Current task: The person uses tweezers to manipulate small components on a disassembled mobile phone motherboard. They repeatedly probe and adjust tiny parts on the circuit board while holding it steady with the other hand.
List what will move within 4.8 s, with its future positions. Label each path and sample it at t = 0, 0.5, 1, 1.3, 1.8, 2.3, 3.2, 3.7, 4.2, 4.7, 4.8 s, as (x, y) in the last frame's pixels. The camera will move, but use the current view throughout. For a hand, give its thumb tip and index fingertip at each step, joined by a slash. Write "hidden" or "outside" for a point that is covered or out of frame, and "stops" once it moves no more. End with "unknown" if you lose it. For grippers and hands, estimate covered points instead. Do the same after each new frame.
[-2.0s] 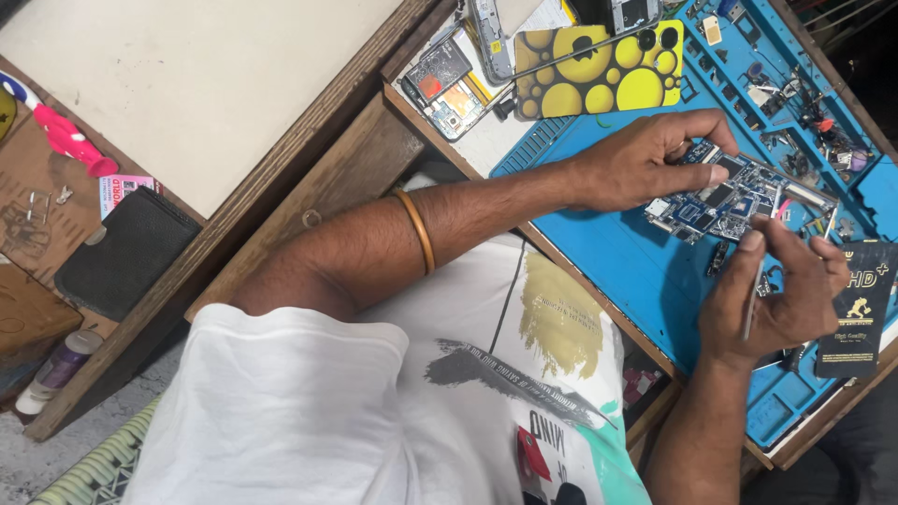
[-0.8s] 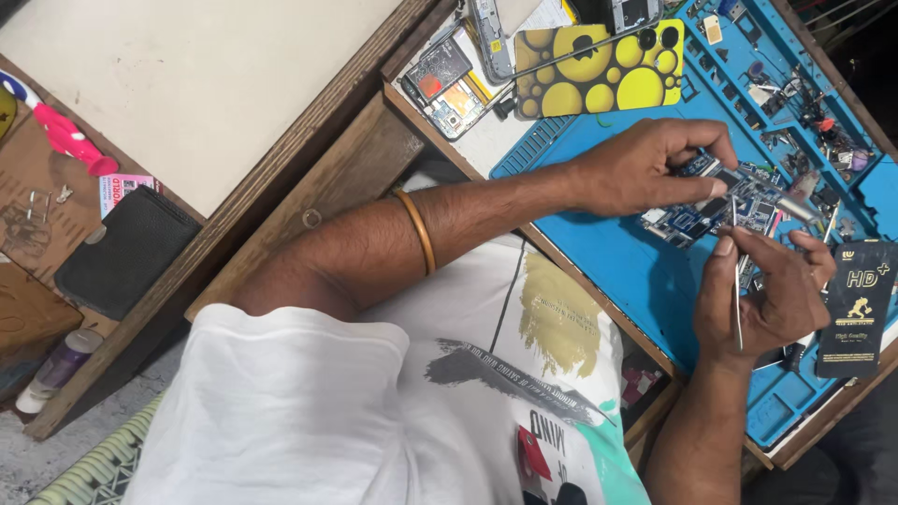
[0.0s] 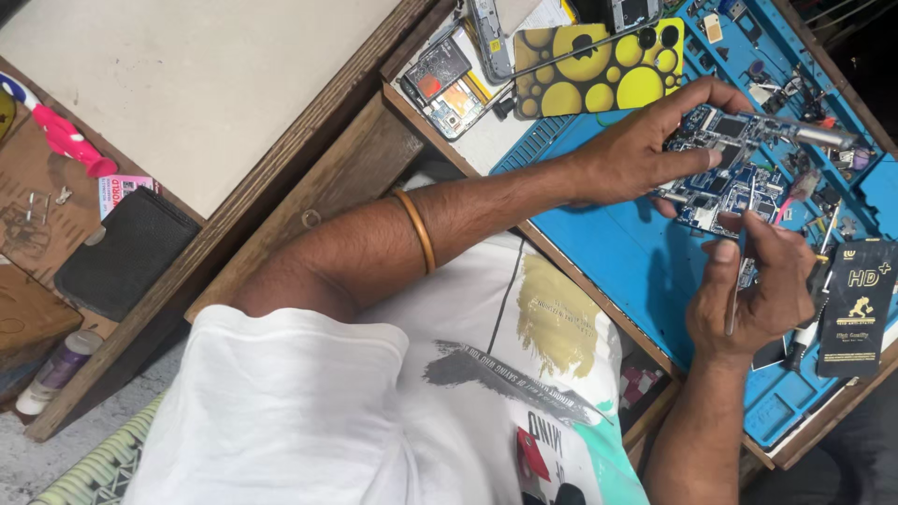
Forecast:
dark phone motherboard with silver strip: (737, 137) (738, 152) (741, 145) (737, 146) (753, 127) (751, 146) (740, 179) (735, 184) (734, 179) (734, 154) (734, 153)
metal tweezers: (741, 255) (740, 253) (721, 257) (715, 252) (723, 251) (705, 243) (750, 270) (756, 272) (780, 273) (739, 270) (735, 271)
left hand: (719, 161)/(748, 105) (718, 174)/(750, 125) (733, 143)/(758, 111) (724, 142)/(749, 121) (727, 124)/(769, 98) (728, 156)/(777, 132) (711, 204)/(727, 176) (711, 205)/(740, 158) (706, 205)/(722, 171) (730, 178)/(737, 161) (726, 174)/(738, 158)
right hand: (722, 235)/(746, 219) (736, 228)/(743, 223) (715, 239)/(720, 229) (712, 235)/(711, 228) (721, 230)/(723, 221) (704, 219)/(704, 209) (737, 228)/(740, 223) (739, 228)/(742, 227) (764, 233)/(770, 227) (725, 227)/(730, 224) (724, 229)/(726, 222)

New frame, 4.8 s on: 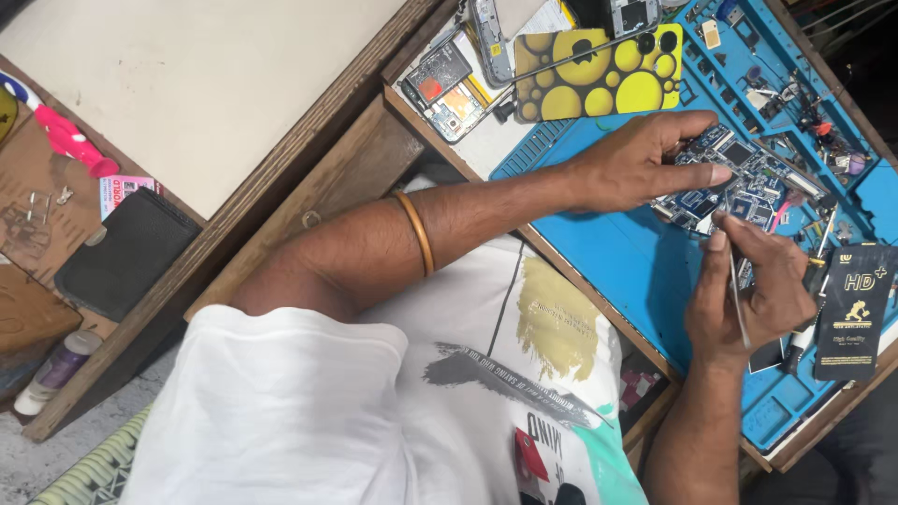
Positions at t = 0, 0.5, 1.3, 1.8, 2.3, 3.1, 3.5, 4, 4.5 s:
dark phone motherboard with silver strip: (732, 157) (733, 155) (734, 154) (735, 163) (732, 168) (727, 190) (723, 176) (723, 175) (726, 166)
metal tweezers: (734, 274) (719, 276) (768, 285) (758, 267) (764, 278) (757, 285) (758, 274) (722, 259) (705, 261)
left hand: (725, 178)/(737, 163) (727, 174)/(736, 162) (732, 157)/(720, 166) (729, 184)/(741, 162) (722, 199)/(740, 154) (704, 219)/(728, 169) (703, 213)/(724, 143) (689, 212)/(727, 150) (694, 205)/(732, 157)
right hand: (723, 232)/(725, 225) (710, 235)/(714, 228) (751, 235)/(752, 226) (751, 234)/(751, 216) (747, 237)/(748, 229) (732, 243)/(738, 237) (739, 237)/(745, 227) (711, 230)/(721, 214) (698, 233)/(698, 224)

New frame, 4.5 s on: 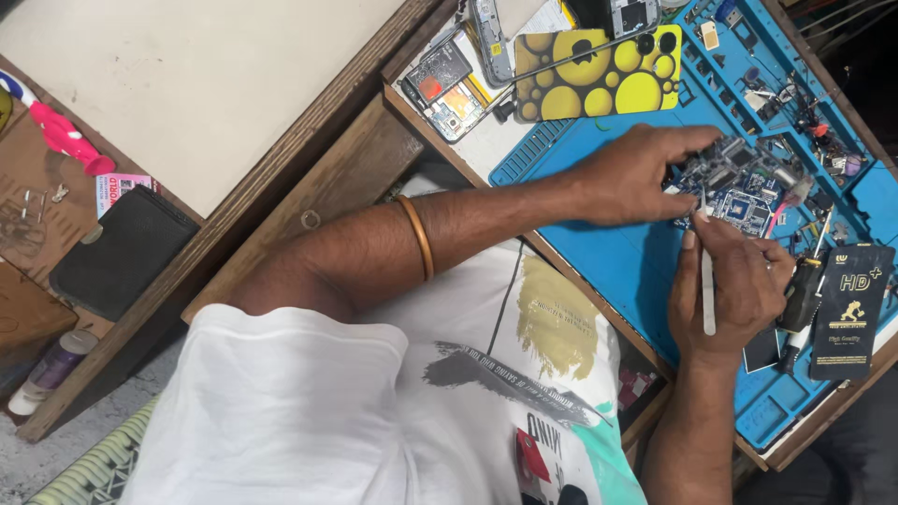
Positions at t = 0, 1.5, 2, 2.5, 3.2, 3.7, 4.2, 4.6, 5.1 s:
dark phone motherboard with silver strip: (727, 166) (735, 153) (736, 166) (735, 175) (736, 172) (734, 169) (700, 180) (633, 199) (591, 243)
metal tweezers: (706, 261) (729, 271) (758, 273) (781, 275) (774, 277) (775, 286) (708, 284) (647, 282) (647, 282)
left hand: (695, 205)/(733, 157) (729, 172)/(725, 163) (722, 197)/(743, 141) (720, 209)/(739, 172) (725, 203)/(740, 171) (724, 203)/(732, 174) (683, 214)/(718, 156) (631, 231)/(664, 162) (589, 269)/(607, 211)
right hand: (699, 233)/(699, 224) (710, 238)/(713, 226) (737, 234)/(745, 222) (766, 241)/(763, 225) (759, 240)/(749, 235) (760, 241)/(744, 239) (689, 290)/(675, 259) outside/(543, 468) outside

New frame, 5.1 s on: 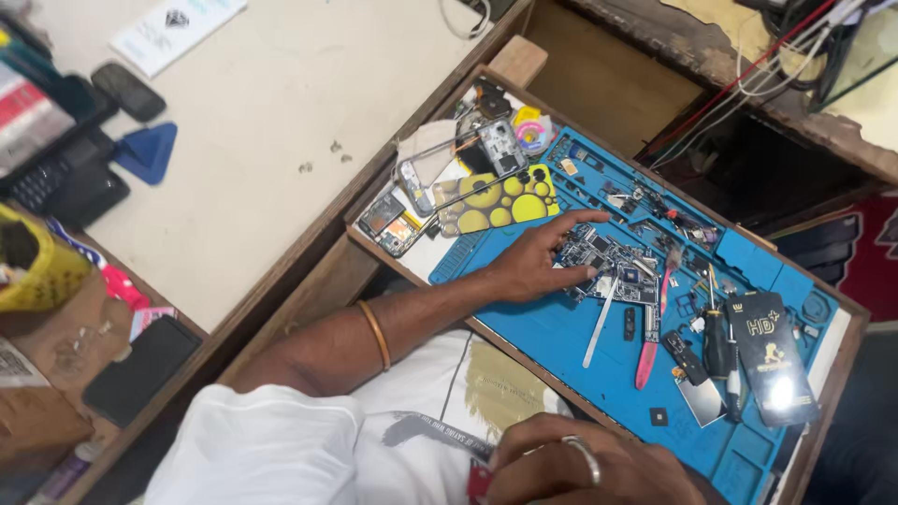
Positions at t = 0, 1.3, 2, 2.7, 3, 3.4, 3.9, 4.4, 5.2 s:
dark phone motherboard with silver strip: (592, 250) (658, 206) (690, 169) (704, 144) (703, 161) (704, 164) (708, 149) (715, 143) (703, 163)
blue circuit board with square chip: (623, 282) (623, 282) (623, 282) (623, 282) (623, 282) (623, 282) (623, 282) (623, 282) (720, 213)
metal tweezers: (600, 321) (600, 321) (600, 321) (714, 254) (756, 292) (742, 270) hidden hidden (764, 320)
left hand: (590, 275)/(608, 218) (654, 234)/(697, 169) (679, 194)/(696, 134) (684, 175)/(714, 109) (704, 193)/(720, 125) (700, 199)/(724, 125) (695, 166)/(709, 115) (693, 132)/(716, 122) (710, 196)/(719, 133)
right hand: outside outside (638, 285)/(668, 287) (721, 269)/(724, 268) (738, 273)/(750, 272) (748, 276)/(757, 281) (639, 279)/(642, 280) (659, 262)/(653, 258) (739, 262)/(756, 268)

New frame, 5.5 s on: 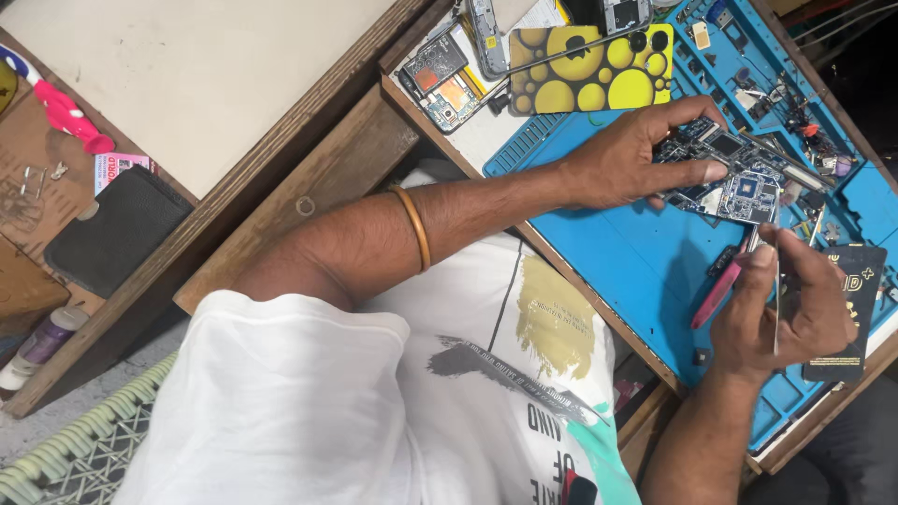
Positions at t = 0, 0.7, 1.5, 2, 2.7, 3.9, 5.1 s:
dark phone motherboard with silver strip: (718, 150) (718, 154) (715, 148) (723, 164) (717, 181) (729, 137) (718, 151)
metal tweezers: (777, 288) (747, 256) (740, 262) (752, 272) (757, 270) (741, 256) (757, 258)
left hand: (721, 175)/(725, 142) (715, 181)/(728, 144) (710, 173)/(727, 141) (718, 194)/(737, 158) (712, 208)/(739, 149) (709, 135)/(726, 102) (717, 171)/(736, 139)
right hand: (768, 251)/(778, 240) (736, 226)/(739, 220) (728, 221)/(728, 214) (740, 230)/(743, 227) (742, 234)/(742, 233) (738, 226)/(732, 215) (737, 221)/(741, 220)

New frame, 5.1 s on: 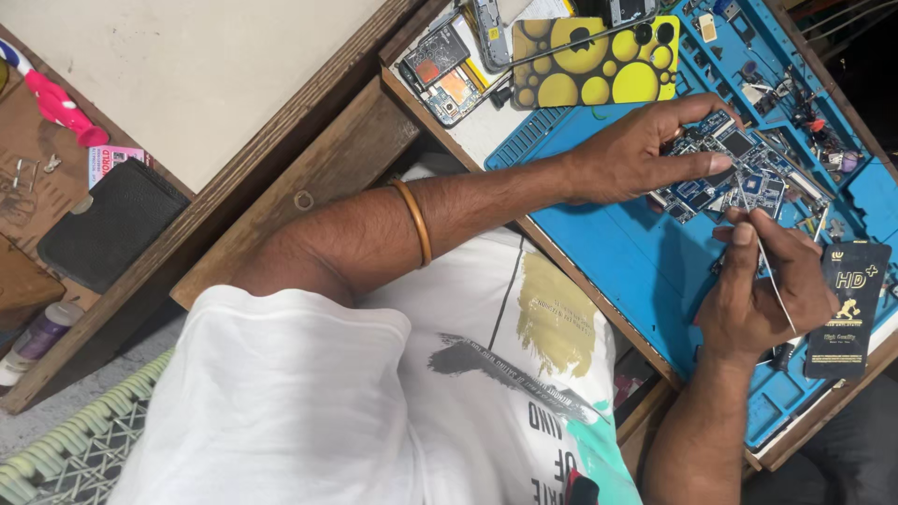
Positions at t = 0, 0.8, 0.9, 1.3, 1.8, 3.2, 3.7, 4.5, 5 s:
dark phone motherboard with silver strip: (727, 147) (732, 149) (732, 158) (719, 160) (723, 154) (724, 148) (722, 145) (723, 166) (722, 163)
metal tweezers: (765, 257) (753, 269) (749, 265) (719, 247) (693, 245) (763, 259) (735, 266) (752, 265) (754, 267)
left hand: (726, 167)/(745, 136) (702, 192)/(736, 117) (704, 194)/(745, 125) (686, 207)/(752, 133) (693, 198)/(755, 123) (703, 192)/(732, 126) (704, 173)/(723, 126) (717, 191)/(742, 144) (712, 188)/(732, 147)
right hand: (746, 219)/(750, 218) (736, 226)/(741, 221) (735, 228)/(740, 221) (711, 219)/(714, 218) (692, 217)/(693, 214) (738, 228)/(755, 217) (717, 222)/(721, 221) (735, 233)/(736, 226) (736, 231)/(740, 225)

